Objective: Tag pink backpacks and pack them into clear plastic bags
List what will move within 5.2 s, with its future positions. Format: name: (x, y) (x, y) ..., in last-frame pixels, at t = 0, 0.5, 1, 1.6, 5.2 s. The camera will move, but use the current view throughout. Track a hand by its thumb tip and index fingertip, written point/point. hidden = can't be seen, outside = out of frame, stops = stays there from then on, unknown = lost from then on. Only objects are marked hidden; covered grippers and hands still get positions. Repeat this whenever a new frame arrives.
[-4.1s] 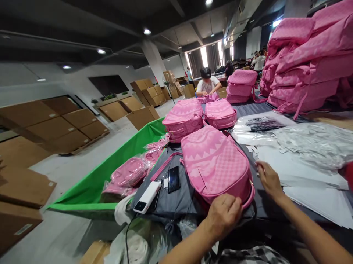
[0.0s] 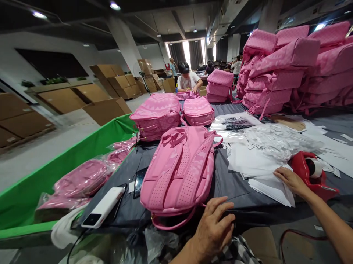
white tissue paper sheet: (271, 188) (273, 188) (275, 186) (279, 237) (223, 231)
left hand: (228, 220)/(235, 216) (269, 221)/(268, 201) (283, 208)/(275, 187) (272, 222)/(263, 218) unknown
right hand: (272, 174)/(276, 179) (273, 178)/(280, 184) (275, 167)/(277, 172) (274, 207)/(271, 205) (200, 213)/(197, 211)

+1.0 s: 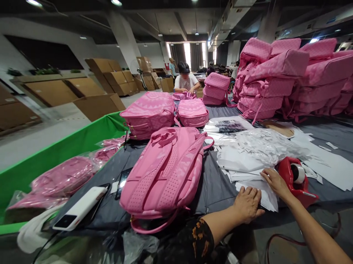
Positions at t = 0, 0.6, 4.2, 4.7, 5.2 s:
white tissue paper sheet: (259, 191) (256, 243) (200, 236) (206, 240) (202, 233)
left hand: (266, 213)/(260, 191) (251, 228)/(245, 224) unknown
right hand: (260, 172)/(263, 177) (254, 213)/(253, 211) (181, 218)/(178, 216) (179, 223)/(179, 218) (184, 215)/(182, 213)

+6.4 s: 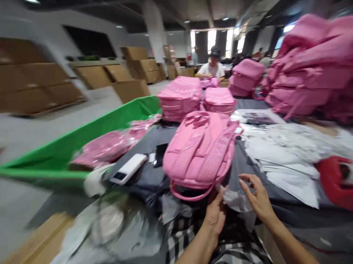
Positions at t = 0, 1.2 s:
right hand: (242, 180)/(239, 179) (312, 181)/(316, 195)

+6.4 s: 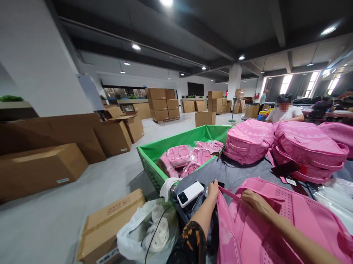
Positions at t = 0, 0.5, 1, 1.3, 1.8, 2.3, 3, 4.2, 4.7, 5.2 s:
pink patterned backpack: (273, 227) (290, 250) (295, 263) (294, 248) (283, 229) (300, 246) (291, 260) outside outside (291, 260)
left hand: (219, 177)/(220, 184) (237, 164)/(236, 163) (272, 192)/(271, 184) (327, 233)/(337, 227) (334, 243)/(335, 244) outside unknown
right hand: (240, 198)/(244, 207) (258, 201)/(253, 209) outside outside (352, 246)/(351, 242) outside (308, 211)/(308, 201) (328, 262)/(315, 244) (307, 223)/(305, 218) (322, 216)/(311, 205)

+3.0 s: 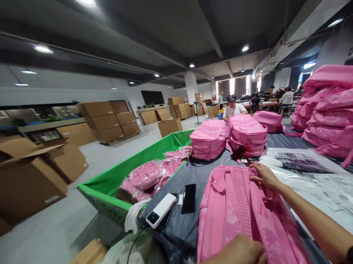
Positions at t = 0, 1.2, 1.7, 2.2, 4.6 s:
pink patterned backpack: (245, 216) (249, 224) (251, 228) (248, 216) (249, 219)
right hand: (248, 177)/(249, 169) (263, 204)/(256, 197) (253, 185)/(252, 182) (259, 176)/(253, 172) (255, 263)/outside

